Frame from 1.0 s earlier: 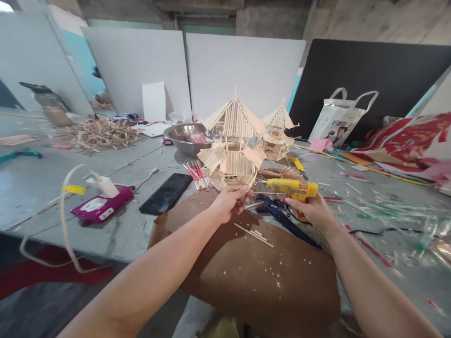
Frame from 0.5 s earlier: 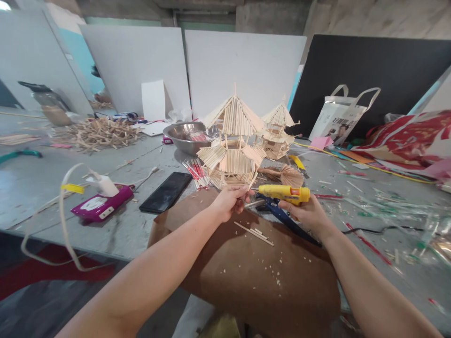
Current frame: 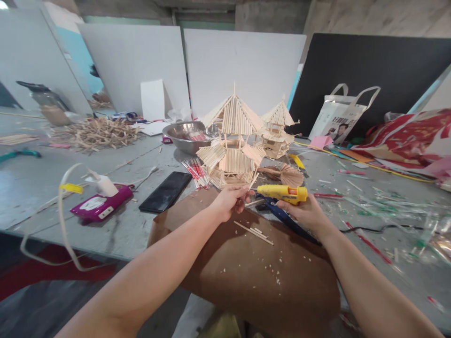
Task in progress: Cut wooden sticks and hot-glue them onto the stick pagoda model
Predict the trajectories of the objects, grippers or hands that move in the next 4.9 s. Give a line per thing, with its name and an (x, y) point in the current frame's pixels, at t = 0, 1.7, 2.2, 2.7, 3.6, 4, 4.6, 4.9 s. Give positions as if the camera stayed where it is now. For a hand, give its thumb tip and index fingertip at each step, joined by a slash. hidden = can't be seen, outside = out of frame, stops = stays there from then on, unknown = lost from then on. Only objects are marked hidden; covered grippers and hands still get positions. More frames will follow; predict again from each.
yellow hot glue gun: (285, 193) (291, 188) (293, 187) (296, 186) (299, 183) stops
short wooden stick: (251, 184) (254, 184) (254, 184) (254, 185) (216, 130) (218, 125) stops
left hand: (250, 187)/(253, 194) (251, 188)/(253, 196) (251, 188)/(252, 197) (252, 189)/(252, 198) (213, 134)/(217, 142) (217, 130)/(221, 138) (221, 128)/(221, 136) (221, 128)/(221, 135)
right hand: (277, 204)/(276, 197) (281, 198)/(282, 195) (284, 196)/(284, 193) unknown

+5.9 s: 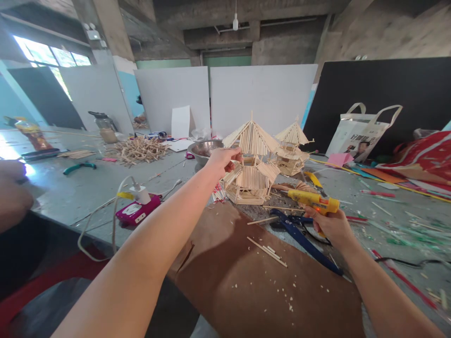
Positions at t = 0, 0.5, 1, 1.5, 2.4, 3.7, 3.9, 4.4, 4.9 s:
thin wooden stick: (258, 244) (258, 244) (258, 244) (258, 244) (258, 244) (258, 244) (258, 244) (270, 250) (256, 189)
left hand: (242, 148)/(241, 154) (240, 142)/(243, 154) (242, 139)/(246, 151) (242, 140)/(243, 148) (243, 140)/(243, 148) (262, 240)/(261, 237) (264, 252)/(264, 247) (270, 256)/(269, 253) (258, 192)/(255, 196)
right hand: (304, 209)/(310, 218) (304, 208)/(309, 217) (304, 208)/(308, 215) (304, 208)/(309, 217) (304, 208)/(308, 216) (313, 200)/(317, 208) stops

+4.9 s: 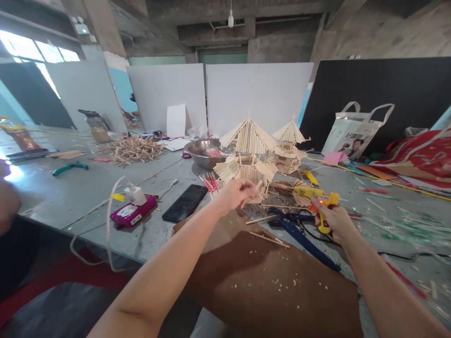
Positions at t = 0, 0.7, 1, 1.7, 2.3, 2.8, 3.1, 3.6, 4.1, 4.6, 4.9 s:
yellow hot glue gun: (319, 198) (318, 198) (319, 198) (320, 198) (329, 195) (334, 195) (335, 193) (331, 196) stops
thin wooden stick: (255, 189) (234, 151) (234, 149) (258, 222) hidden hidden hidden (260, 224) stops
long wooden stick: (283, 207) (283, 207) (283, 207) (283, 207) (283, 207) (290, 207) (296, 207) (233, 175) stops
left hand: (256, 191)/(254, 195) (236, 147)/(233, 153) (236, 147)/(232, 154) (256, 218)/(256, 221) (279, 207)/(283, 208) unknown
right hand: (311, 200)/(314, 208) (309, 201)/(313, 208) (310, 201)/(313, 208) (312, 199)/(313, 206) (320, 194)/(321, 201) (325, 192)/(326, 198) (328, 192)/(329, 197) (323, 195)/(326, 200) (322, 196)/(325, 201) stops

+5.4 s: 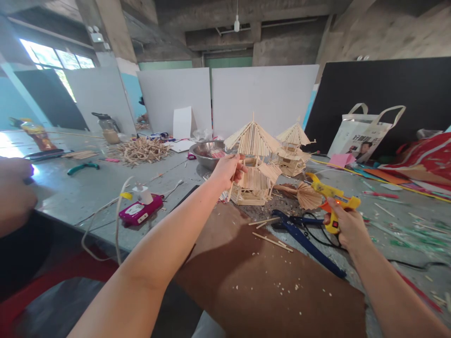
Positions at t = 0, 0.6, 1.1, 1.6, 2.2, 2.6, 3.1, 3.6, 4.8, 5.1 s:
yellow hot glue gun: (335, 199) (337, 197) (315, 141) (258, 131) (253, 133) (252, 132) (280, 133) (329, 189) stops
left hand: (239, 155)/(245, 157) (238, 155)/(243, 159) (235, 170)/(240, 174) (235, 173)/(241, 176) (233, 173)/(240, 176) (233, 173)/(239, 176) (232, 170)/(237, 173) (234, 161)/(240, 162) (233, 158)/(238, 160) (237, 156)/(239, 160)
right hand: (325, 201)/(331, 203) (328, 200)/(333, 202) (310, 149)/(310, 157) (256, 141)/(267, 145) (253, 143)/(263, 145) (250, 143)/(263, 146) (278, 141)/(283, 151) (339, 191)/(325, 196) stops

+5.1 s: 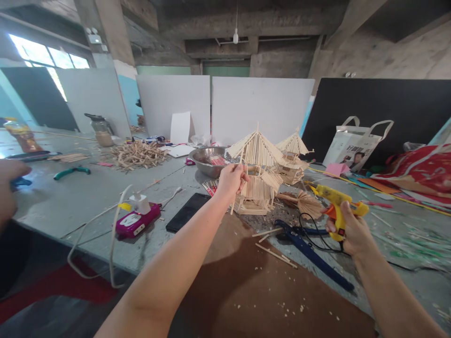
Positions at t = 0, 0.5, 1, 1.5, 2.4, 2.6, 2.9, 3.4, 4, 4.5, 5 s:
yellow hot glue gun: (340, 203) (340, 202) (341, 202) (341, 200) (322, 212) stops
blue-handled cutter: (303, 246) (303, 246) (303, 246) (303, 246) (303, 246) (301, 237) (311, 218) (343, 208) (393, 200) (385, 195) (316, 204)
long wooden stick: (237, 181) (238, 180) (239, 179) (242, 180) (276, 205) (278, 205) (279, 205) (289, 212) (311, 256) (299, 221) (279, 193)
brown mat: (268, 289) (268, 289) (268, 289) (268, 289) (268, 289) (268, 289) (268, 289) (268, 289) (276, 290) (287, 281) (284, 278)
left hand: (243, 165)/(245, 169) (245, 166)/(248, 168) (245, 164)/(249, 168) (250, 167)/(254, 173) (277, 210)/(278, 222) (276, 210)/(275, 223) (277, 210)/(277, 221) (284, 217)/(283, 226) (296, 261)/(297, 262) (294, 225)/(292, 232) (280, 199)/(280, 206)
right hand: (344, 203)/(331, 206) (344, 204)/(331, 206) (344, 204)/(330, 206) (329, 207)/(335, 206) (307, 231)/(314, 233) (306, 249)/(311, 245) (313, 229)/(317, 225) (329, 228)/(326, 215) (366, 211)/(358, 198) (362, 208)/(343, 196) (317, 226)/(315, 223)

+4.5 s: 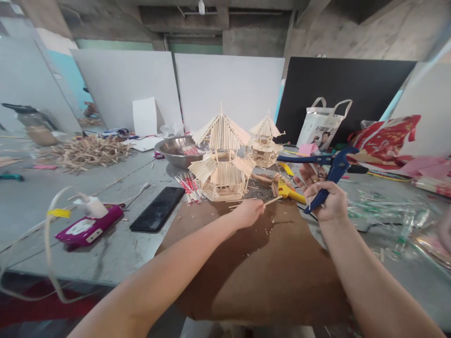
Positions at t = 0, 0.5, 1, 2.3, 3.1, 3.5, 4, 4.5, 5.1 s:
blue-handled cutter: (335, 169) (283, 185) hidden (264, 201) stops
long wooden stick: (268, 203) (246, 179) (257, 188) stops
left hand: (263, 208)/(261, 215) (246, 185)/(249, 191) (257, 195)/(264, 199) (255, 200)/(252, 212) (255, 200)/(252, 211) (255, 200)/(253, 211) (255, 199)/(258, 205) (254, 201)/(254, 213) (254, 199)/(256, 204)
right hand: (318, 183)/(302, 174) (283, 205)/(281, 203) unknown

